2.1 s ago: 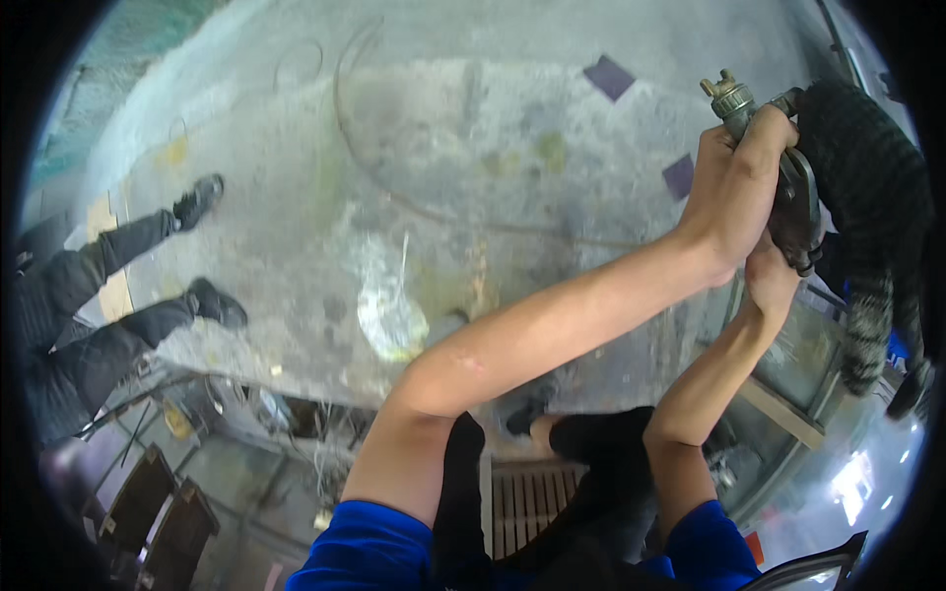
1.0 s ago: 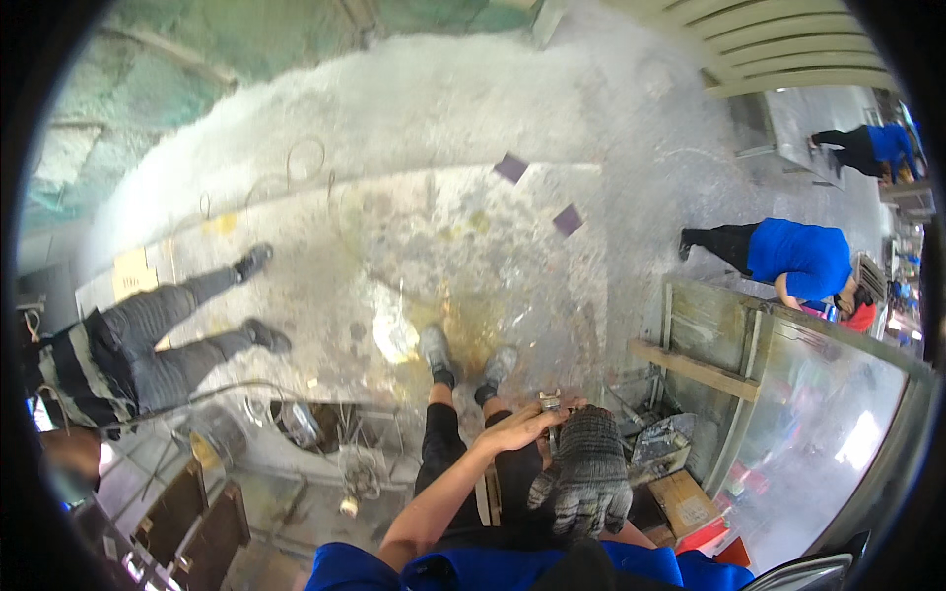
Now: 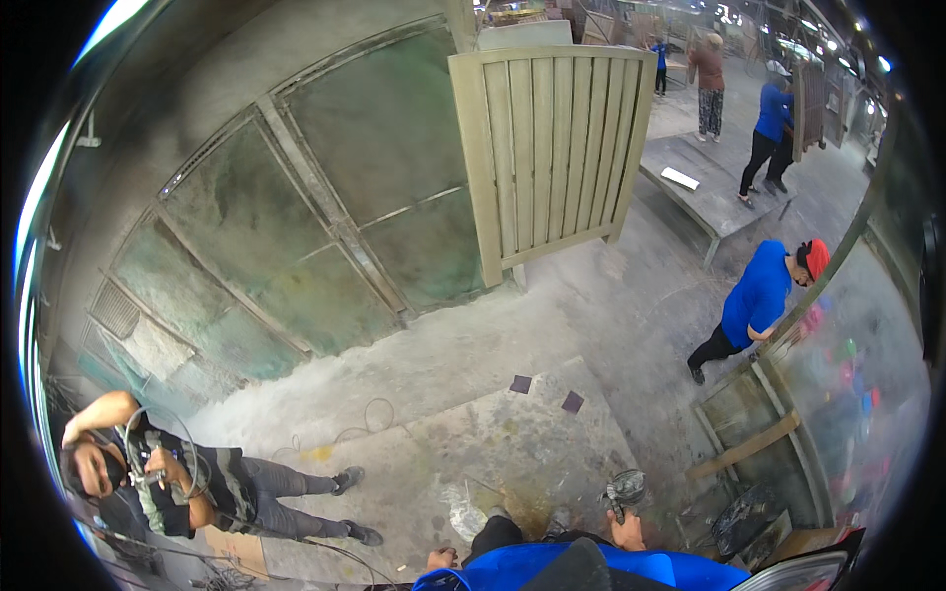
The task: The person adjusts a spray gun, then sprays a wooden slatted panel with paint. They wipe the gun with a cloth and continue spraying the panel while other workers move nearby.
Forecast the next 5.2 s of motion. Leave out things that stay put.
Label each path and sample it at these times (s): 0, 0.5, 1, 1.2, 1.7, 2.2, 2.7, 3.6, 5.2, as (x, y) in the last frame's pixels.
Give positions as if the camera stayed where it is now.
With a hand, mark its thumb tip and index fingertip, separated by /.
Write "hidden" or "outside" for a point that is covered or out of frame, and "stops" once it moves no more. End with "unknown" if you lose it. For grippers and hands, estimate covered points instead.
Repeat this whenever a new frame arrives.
spray gun with glove-covered cup: (622, 491) (635, 477) (622, 460) (620, 473) (636, 503) (674, 505) (764, 518) (671, 488) (616, 461)
wooden slatted panel: (550, 152) (550, 152) (517, 159) (529, 165) (553, 176) (548, 207) (537, 200) (574, 227) (460, 184)
spray gun air hose: (476, 485) (471, 465) (520, 468) (510, 459) (528, 504) (553, 563) (524, 470) (572, 555) hidden
left hand: (452, 550)/(453, 551) (453, 456)/(454, 453) (426, 161)/(428, 149) (425, 148)/(455, 153) (470, 171)/(511, 178) (547, 183)/(537, 177) (510, 171)/(540, 180) (630, 187)/(578, 147) (410, 195)/(373, 171)
right hand: (608, 512)/(622, 511) (611, 497)/(624, 500) (588, 474)/(595, 478) (575, 485)/(579, 488) (591, 506)/(591, 523) (627, 518)/(624, 516) (708, 588)/(722, 497) (630, 504)/(620, 514) (575, 474)/(581, 485)

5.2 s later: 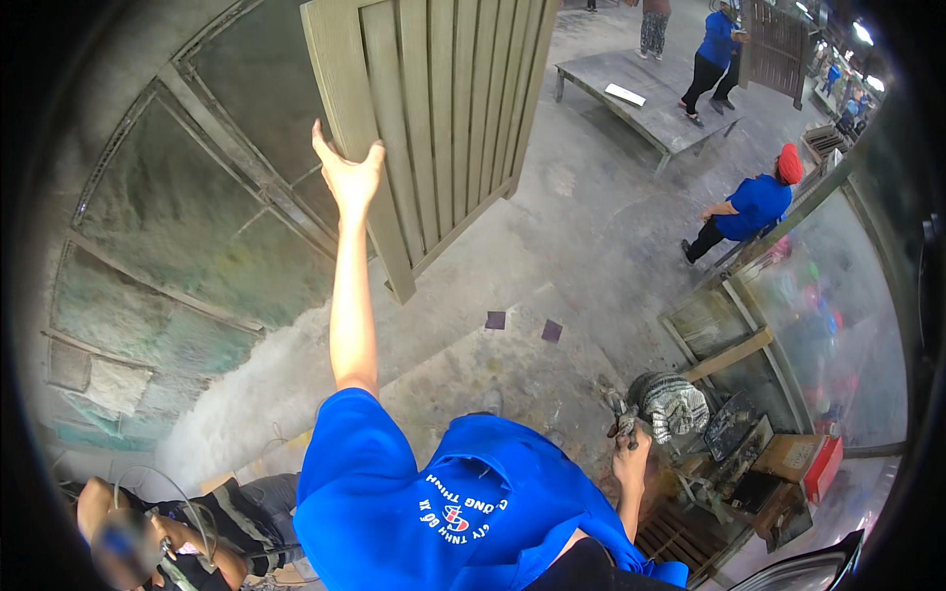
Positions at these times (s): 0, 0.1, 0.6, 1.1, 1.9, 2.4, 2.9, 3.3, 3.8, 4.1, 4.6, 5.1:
spray gun with glove-covered cup: (652, 408) (641, 394) (606, 366) (594, 357) (587, 370) (544, 336) (510, 318) (581, 318) (453, 294) (446, 286) (562, 323) (472, 300)
wooden slatted panel: (436, 118) (420, 104) (409, 77) (428, 69) (281, 148) stops
spray gun air hose: hidden hidden hidden hidden (464, 403) (467, 407) (500, 425) (490, 358) (455, 377) (499, 438) (459, 329) (520, 449)
left hand: (377, 142)/(321, 119) (377, 134)/(307, 117) (363, 122)/(296, 109) (352, 124)/(287, 113) (435, 413)/(412, 403) (427, 452)/(416, 450) (416, 471)/(408, 476) (420, 410)/(411, 407) (409, 458)/(401, 457) (404, 480)/(398, 481) (406, 372)/(400, 366) (406, 467)/(400, 466)
right hand: (622, 431)/(617, 432) (612, 421)/(609, 423) (571, 392)/(589, 381) (566, 390)/(574, 379) (558, 399)/(560, 390) (529, 381)/(518, 364) (474, 374)/(483, 365) (499, 398)/(486, 339) (421, 338)/(440, 338) (414, 329)/(434, 332) (473, 360)/(479, 284) (438, 347)/(456, 354)

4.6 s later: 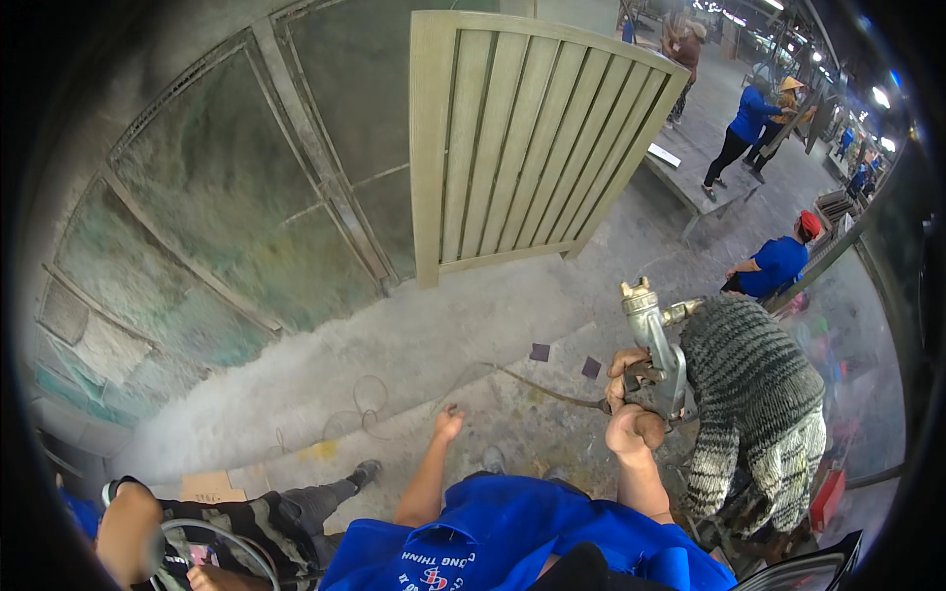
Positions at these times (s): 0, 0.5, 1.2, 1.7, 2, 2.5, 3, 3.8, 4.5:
spray gun with glove-covered cup: (707, 369) (578, 352) (718, 354) (566, 341) (661, 340) (647, 360) (645, 346) (607, 343) (762, 289)
spray gun air hose: (517, 377) (562, 493) (518, 370) (560, 487) (524, 446) (506, 388) (528, 462) (565, 479) (534, 348)
left hand: (462, 415)/(453, 409) (447, 507)/(438, 506) (471, 422)/(462, 414) (446, 505)/(439, 504) (445, 497)/(438, 498) (466, 434)/(459, 427) (444, 507)/(439, 507) (450, 489)/(442, 486) (461, 424)/(451, 420)
right hand: (653, 398)/(627, 340) (551, 393)/(552, 400) (649, 395)/(643, 330) (544, 377)/(544, 394) (618, 374)/(604, 349) (604, 389)/(596, 370) (612, 382)/(597, 363) (583, 374)/(577, 386) (716, 306)/(708, 273)

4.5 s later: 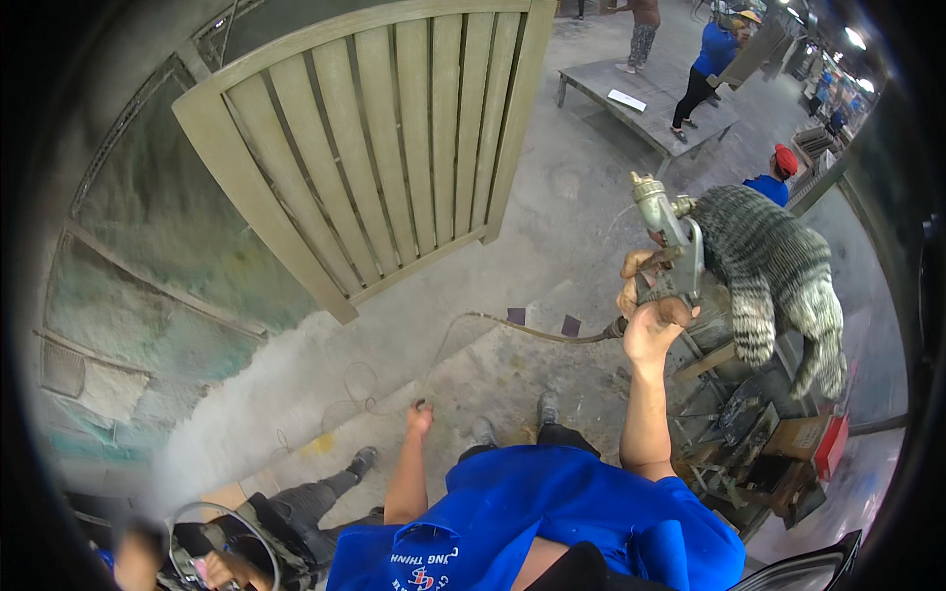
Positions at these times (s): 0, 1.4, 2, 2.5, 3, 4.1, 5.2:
spray gun with glove-covered cup: (717, 259) (641, 245) (649, 226) (735, 183) (718, 194) (582, 229) (690, 214)
wooden slatted panel: (384, 148) (384, 148) (384, 148) (384, 148) (370, 149) (366, 209) (320, 201)
spray gun air hose: (495, 319) (514, 334) (545, 371) (587, 247) (669, 270) (638, 296) (672, 283)
left hand: (431, 406)/(423, 402) (495, 420)/(483, 421) (482, 442)/(473, 444) (465, 28)/(444, 14) outside/(375, 4) (349, 4)/(314, 21) (315, 58)/(279, 58)
right hand: (655, 286)/(647, 240) (616, 272)/(610, 277) (638, 253)/(617, 261) (719, 215)/(692, 214) (716, 225)/(700, 228) (589, 251)/(590, 261) (685, 246)/(679, 246)

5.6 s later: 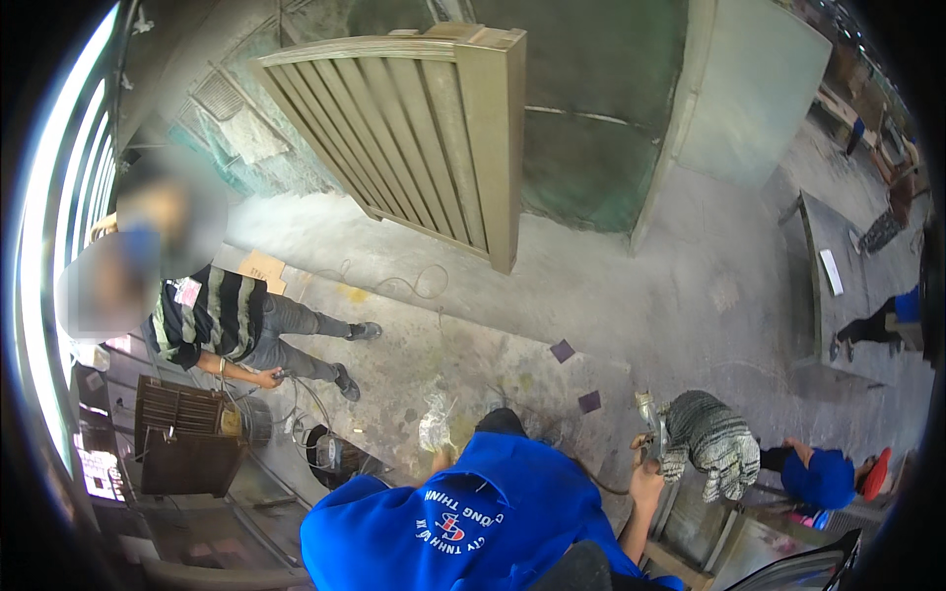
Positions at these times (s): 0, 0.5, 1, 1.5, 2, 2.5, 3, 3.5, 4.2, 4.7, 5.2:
spray gun with glove-covered cup: (684, 434) (666, 406) (578, 471) (497, 478) (518, 495) (520, 518) (533, 510) (561, 500) (585, 532) (586, 542) (590, 534)
spray gun air hose: (603, 486) (585, 481) (491, 448) (478, 447) (482, 439) (506, 467) (497, 442) (520, 443) (531, 443) stops
left hand: (457, 444)/(441, 436) (451, 404)/(446, 401) (436, 435)/(432, 432) (358, 485)/(358, 485) (452, 399)/(457, 386) (416, 453)/(418, 448) (458, 410)/(461, 404) (472, 424)/(472, 420) (487, 421)/(487, 419) (495, 415)/(496, 412) (495, 412)/(496, 410)
right hand: (646, 451)/(637, 455) (630, 433)/(620, 435) (538, 483)/(540, 472) (445, 495)/(472, 473) (469, 487)/(489, 478) (469, 502)/(509, 500) (484, 499)/(520, 498) (528, 489)/(548, 489) (565, 516)/(562, 523) (571, 525)/(568, 532) (574, 517)/(567, 521)

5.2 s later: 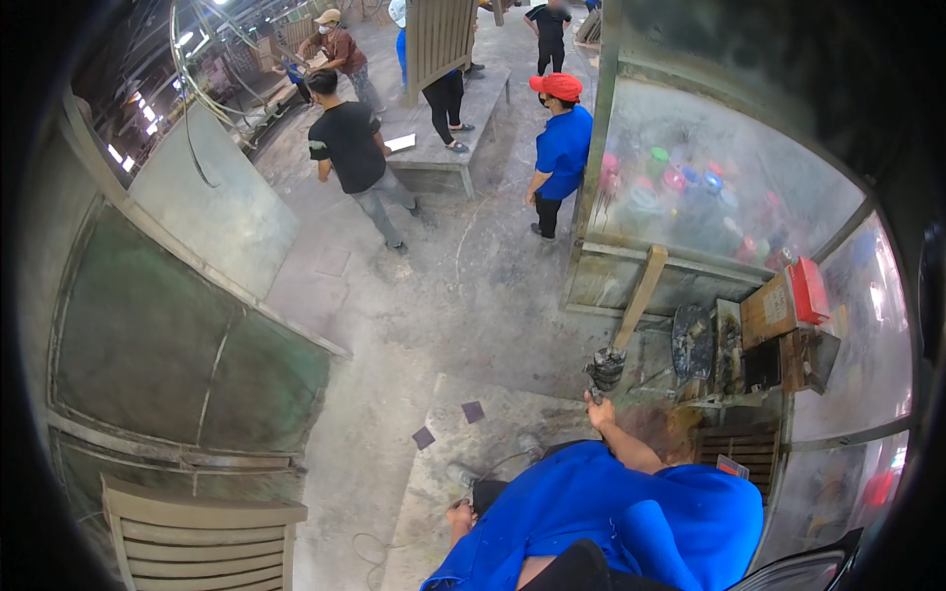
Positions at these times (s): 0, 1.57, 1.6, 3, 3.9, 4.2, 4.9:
spray gun with glove-covered cup: (603, 372) (599, 371) (599, 370) (591, 384) (607, 419) (604, 411) (613, 396)
spray gun air hose: (510, 457) (511, 463) (510, 463) (504, 531) (497, 554) (520, 563) (554, 516)
left hand: (467, 499)/(465, 499) (469, 506)/(465, 506) (469, 506)/(465, 506) (483, 550)/(479, 550) (508, 590)/(507, 590) (511, 575)/(508, 574) (546, 570)/(543, 569)
right hand: (584, 392)/(593, 403) (580, 394)/(596, 399) (580, 394)/(595, 400) (574, 413)/(594, 413) (588, 448)/(608, 442) (590, 445)/(611, 433) (607, 428)/(617, 425)

